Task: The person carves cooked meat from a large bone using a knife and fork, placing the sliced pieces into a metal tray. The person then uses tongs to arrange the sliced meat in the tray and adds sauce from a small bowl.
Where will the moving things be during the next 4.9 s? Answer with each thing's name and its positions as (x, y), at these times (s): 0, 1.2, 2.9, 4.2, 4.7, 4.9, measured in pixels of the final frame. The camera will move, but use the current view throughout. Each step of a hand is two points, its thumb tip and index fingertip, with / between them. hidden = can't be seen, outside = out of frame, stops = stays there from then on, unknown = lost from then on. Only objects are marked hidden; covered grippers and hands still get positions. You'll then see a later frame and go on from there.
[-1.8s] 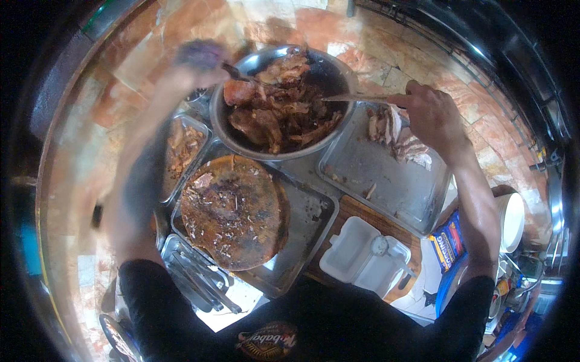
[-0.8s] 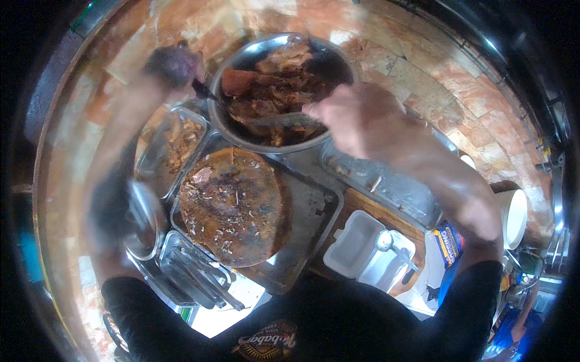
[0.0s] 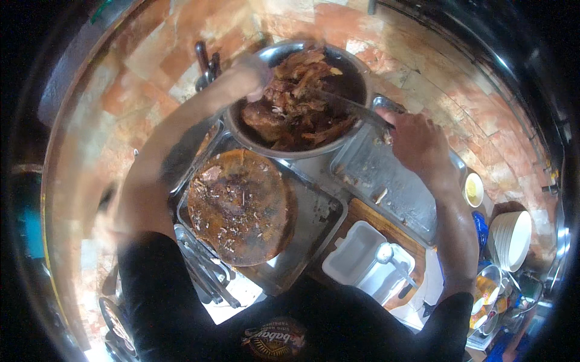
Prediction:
large kitchen knife with black handle: (358, 110) (352, 117) (354, 108) (237, 217) (271, 219) (279, 226)
carving fork with black handle: hidden (252, 156) (264, 167) (230, 284) (124, 239) (176, 213)
large roasted meat joint: (272, 113) (265, 105) (254, 109) (207, 223) (195, 235) (195, 235)
left hand: (248, 92)/(251, 85) (255, 173)/(249, 157) (272, 174)/(268, 164) (246, 283)/(226, 268) (79, 227)/(99, 227) (131, 186)/(154, 195)
right hand: (402, 128)/(386, 110) (388, 150)/(379, 126) (367, 141)/(367, 112) (282, 263)/(273, 235) (313, 265)/(299, 244) (312, 276)/(309, 251)

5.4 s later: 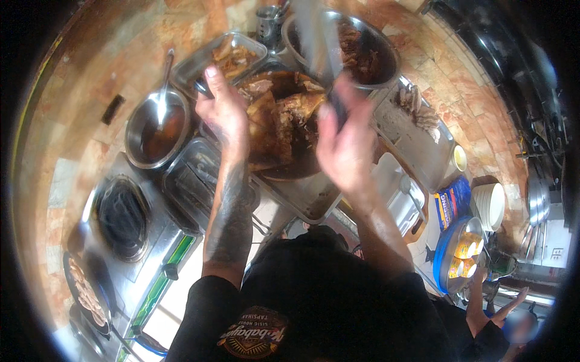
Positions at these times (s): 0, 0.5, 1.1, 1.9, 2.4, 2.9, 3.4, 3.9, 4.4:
large kitchen knife with black handle: (322, 54) (296, 125) (296, 121) (356, 171) (357, 166) (357, 161) (369, 62) (375, 49) (276, 99)
carving fork with black handle: (210, 92) (222, 116) (204, 97) (254, 89) (219, 98) (221, 123) (278, 8) (254, 44) (237, 85)
large roasted meat joint: (267, 127) (265, 129) (289, 115) (297, 107) (283, 121) (291, 124) (305, 110) (305, 110) (269, 119)
bony roasted meat piece with skin: hidden (326, 112) (326, 112) (326, 112) (326, 112) (336, 116) (347, 37) (345, 42) (345, 42)
left hand: (208, 70)/(225, 88) (179, 88)/(202, 99) (134, 66)/(161, 97) (216, 57)/(231, 76) (226, 70)/(242, 95) (222, 96)/(242, 117) outside outside/(215, 26) (231, 39)/(228, 58)
right hand: (327, 113)/(342, 85) (317, 172)/(316, 147) (327, 168)/(327, 140) (387, 152)/(381, 136) (393, 141)/(384, 123) (380, 145)/(368, 132) (390, 73)/(382, 57) (388, 78)/(388, 59) (312, 132)/(304, 112)

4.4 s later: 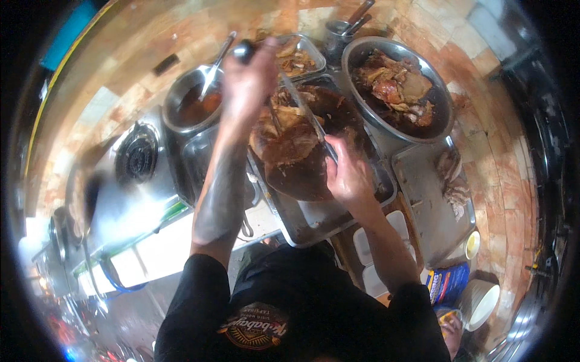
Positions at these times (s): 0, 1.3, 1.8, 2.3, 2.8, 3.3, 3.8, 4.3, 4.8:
large kitchen knife with black handle: (308, 116) (306, 98) (320, 79) (343, 112) (324, 141) (355, 215) (411, 101) (391, 126) (329, 134)
carving fork with black handle: (265, 91) (241, 85) (245, 109) (310, 195) (338, 205) (300, 75) (365, 59) (245, 101) (272, 150)
large roasted meat joint: (283, 134) (287, 117) (286, 117) (284, 144) (302, 122) (302, 122) (302, 122) (302, 122) (299, 110)
left hand: (273, 45)/(265, 63) (249, 61)/(261, 82) (230, 79)/(233, 95) (326, 243)/(326, 238) (366, 280)/(360, 262) (265, 36)/(285, 50) (293, 6)/(328, 31) (207, 55)/(223, 74) (219, 174)/(274, 155)
right hand: (330, 161)/(330, 139) (322, 139)/(328, 119) (327, 137)/(335, 119) (358, 155)/(366, 139) (345, 192)/(352, 172) (385, 210)/(388, 193) (409, 154)/(420, 137) (395, 173)/(403, 156) (349, 193)/(348, 169)

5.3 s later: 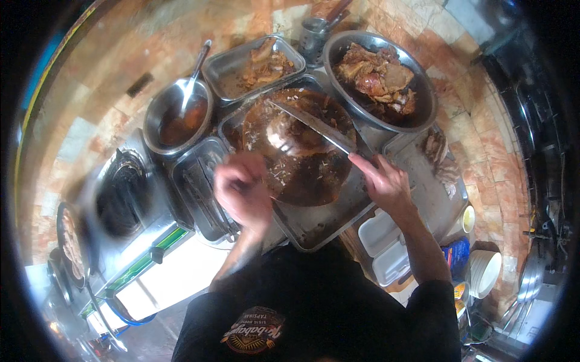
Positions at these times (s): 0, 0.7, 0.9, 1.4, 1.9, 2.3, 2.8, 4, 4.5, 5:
large kitchen knife with black handle: (317, 127) (310, 165) (290, 151) (287, 137) (288, 124) (287, 123) (305, 108) (330, 102) (341, 116) (322, 148)
carving fork with black handle: (258, 172) (264, 199) (263, 201) (284, 177) (285, 170) (291, 172) (286, 166) (269, 126) (271, 127) (256, 130)
large roasted meat joint: (292, 131) (295, 137) (291, 132) (290, 135) (291, 137) (295, 137) (297, 135) (300, 146) (298, 145) (293, 147)
left hand: (216, 189)/(247, 181) (280, 208)/(278, 208) (278, 197)/(281, 202) (293, 175)/(295, 183) (289, 166)/(293, 176) (298, 172)/(304, 180) (286, 164)/(292, 172) (255, 74)/(257, 81) (247, 76)/(253, 85) (225, 88)/(236, 94)
right hand: (371, 176)/(353, 158) (373, 206)/(345, 195) (347, 185)/(324, 174) (348, 172)/(324, 161) (353, 157)/(320, 144) (350, 148)/(316, 134) (358, 144)/(337, 121) (341, 170)/(351, 144) (348, 177)/(356, 155) (341, 192)/(346, 166)

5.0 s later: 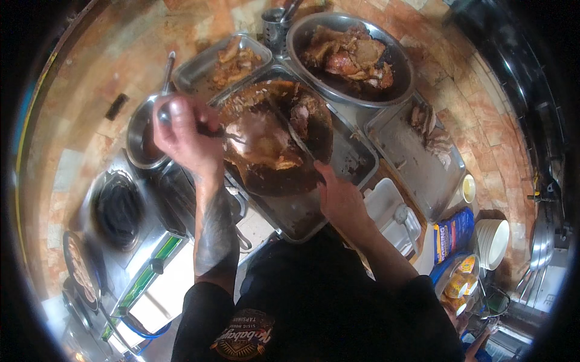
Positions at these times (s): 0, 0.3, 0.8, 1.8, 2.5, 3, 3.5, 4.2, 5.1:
large kitchen knife with black handle: (295, 136) (302, 138) (293, 124) (310, 154) (387, 62) (283, 88) (246, 70) (268, 106) (258, 89)
carving fork with black handle: (210, 131) (179, 136) (218, 87) (254, 97) (215, 116) (218, 103) (215, 108) (221, 114) (219, 98)
large roasted meat joint: (263, 140) (250, 151) (255, 136) (259, 140) (259, 140) (248, 119) stops
left hand: (173, 98)/(187, 101) (133, 113)/(143, 118) (90, 52)/(166, 67) (174, 62)/(213, 69) (147, 94)/(173, 98) (168, 81)/(193, 86) (174, 91)/(203, 100) (174, 89)/(199, 97) (182, 68)/(205, 80)
right hand: (321, 178)/(321, 151) (329, 185)/(327, 161) (326, 172)/(325, 146) (339, 178)/(333, 159) (404, 99)/(405, 77) (310, 128)/(309, 106) (271, 105)/(272, 86) (290, 151)/(290, 130) (282, 127)/(283, 105)

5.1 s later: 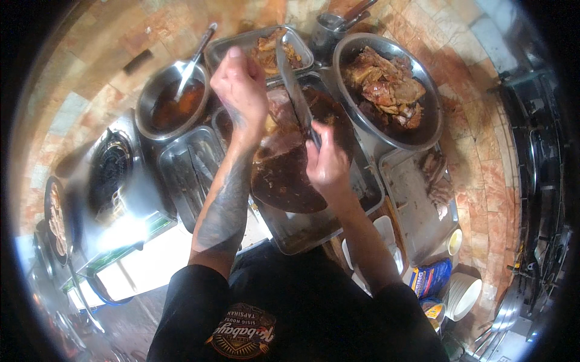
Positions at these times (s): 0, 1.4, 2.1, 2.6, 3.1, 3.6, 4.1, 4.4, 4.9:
large kitchen knife with black handle: (295, 95) (301, 108) (288, 68) (294, 97) (302, 121) (293, 101) (287, 74) (291, 102) (296, 110)
carving fork with black handle: (258, 95) (264, 109) (262, 101) (260, 99) (261, 97) (263, 100) (263, 103) stops
left hand: (229, 48)/(248, 69) (224, 63)/(243, 82) (222, 57)/(249, 79) (228, 56)/(251, 73) (233, 48)/(253, 67) (238, 50)/(250, 75) (227, 63)/(243, 78) (221, 65)/(249, 86) (214, 68)/(246, 86)
right hand: (308, 141)/(316, 121) (312, 151)/(317, 130) (302, 117)/(308, 95) (309, 152)/(313, 131) (314, 167)/(318, 149) (305, 149)/(312, 127) (306, 122)/(312, 101) (304, 144)/(306, 123) (306, 158)/(311, 136)

